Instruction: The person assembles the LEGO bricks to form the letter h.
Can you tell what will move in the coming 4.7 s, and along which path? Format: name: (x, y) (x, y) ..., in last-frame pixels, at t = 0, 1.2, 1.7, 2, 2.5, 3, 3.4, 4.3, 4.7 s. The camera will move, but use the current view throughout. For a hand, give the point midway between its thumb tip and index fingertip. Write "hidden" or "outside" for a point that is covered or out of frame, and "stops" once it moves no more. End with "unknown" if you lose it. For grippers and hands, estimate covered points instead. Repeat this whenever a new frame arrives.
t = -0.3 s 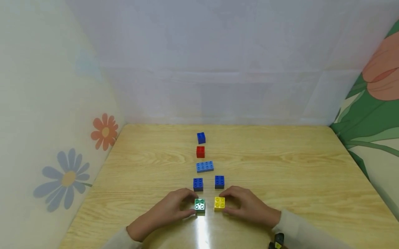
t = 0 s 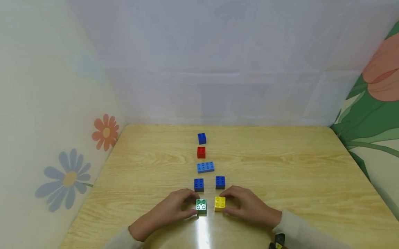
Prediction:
yellow square brick: (220, 203) (209, 199) (207, 199) stops
right hand: (208, 202) (197, 197) (196, 197) unknown

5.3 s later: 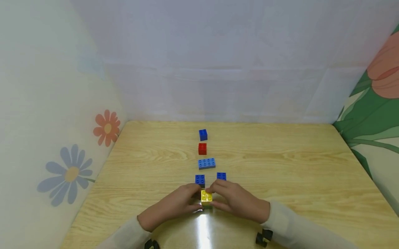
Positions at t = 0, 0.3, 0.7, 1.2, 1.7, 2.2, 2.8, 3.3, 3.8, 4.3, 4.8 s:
green square brick: (207, 208) (207, 208) (207, 208) (207, 208) (206, 209) (195, 205) (181, 192) (178, 185) stops
yellow square brick: (206, 197) (207, 197) (207, 197) (207, 197) (206, 198) (194, 196) (179, 183) (176, 176) stops
left hand: (191, 200) (191, 200) (191, 200) (191, 201) (190, 201) (180, 196) (167, 185) (162, 179) (162, 175) (165, 167) (188, 174)
right hand: (195, 198) (195, 198) (195, 198) (195, 198) (195, 196) (202, 184) (206, 179) (207, 178) (209, 174) stops

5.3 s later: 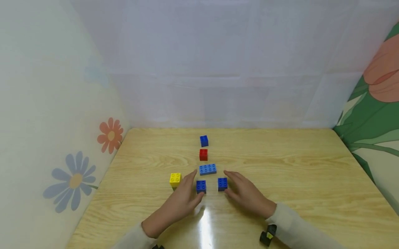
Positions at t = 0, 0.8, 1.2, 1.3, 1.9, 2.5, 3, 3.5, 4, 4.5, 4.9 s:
dark blue square brick: (201, 186) (201, 187) (202, 187) (202, 187) (207, 187) (208, 186) (209, 186) (209, 186) (210, 188) stops
dark blue square brick: (223, 184) (223, 184) (223, 184) (223, 184) (223, 183) (219, 179) (218, 175) (216, 175) (213, 177) (211, 181) (211, 180)
left hand: (188, 180) (187, 184) (188, 183) (188, 183) (191, 183) (193, 183) stops
right hand: (211, 179) (210, 181) (212, 181) (212, 182) (211, 180) (208, 177) (207, 174) (207, 173) (204, 176) (202, 179) (201, 178)

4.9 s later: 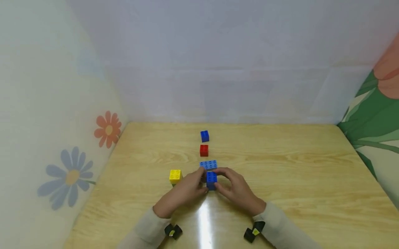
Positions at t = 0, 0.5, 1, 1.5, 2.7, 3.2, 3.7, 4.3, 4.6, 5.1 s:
left hand: (196, 181) (195, 182) (195, 181) (195, 179) (196, 177) (179, 166) (172, 167) (165, 169) (163, 171) (164, 175)
right hand: (201, 176) (201, 175) (201, 175) (201, 174) (202, 175) (202, 174) (208, 164) (206, 159) (204, 159) (202, 160)

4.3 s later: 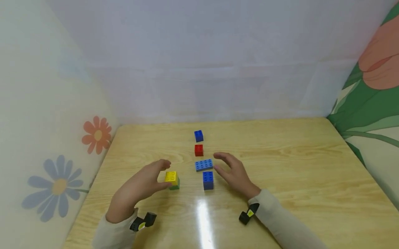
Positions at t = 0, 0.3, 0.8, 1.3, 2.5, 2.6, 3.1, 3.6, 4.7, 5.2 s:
green square brick: (174, 187) (174, 187) (175, 188) (176, 190) (185, 187) (184, 188) (185, 188) (186, 188) (191, 187) (193, 189)
yellow square brick: (171, 178) (171, 178) (172, 179) (174, 181) (183, 179) (183, 178) (183, 179) (185, 178) (189, 178) (192, 183)
light blue long brick: (204, 165) (204, 165) (204, 165) (205, 166) (204, 166) (205, 166) (205, 164) (204, 161) (199, 170) (198, 174)
left hand: (160, 173) (158, 175) (160, 178) (161, 180) (170, 178) (170, 178) (170, 178) (172, 178) (177, 177) (179, 179)
right hand: (202, 159) (200, 159) (198, 161) (198, 163) (198, 164) (198, 164) (199, 162) (199, 161) (195, 168) (193, 171)

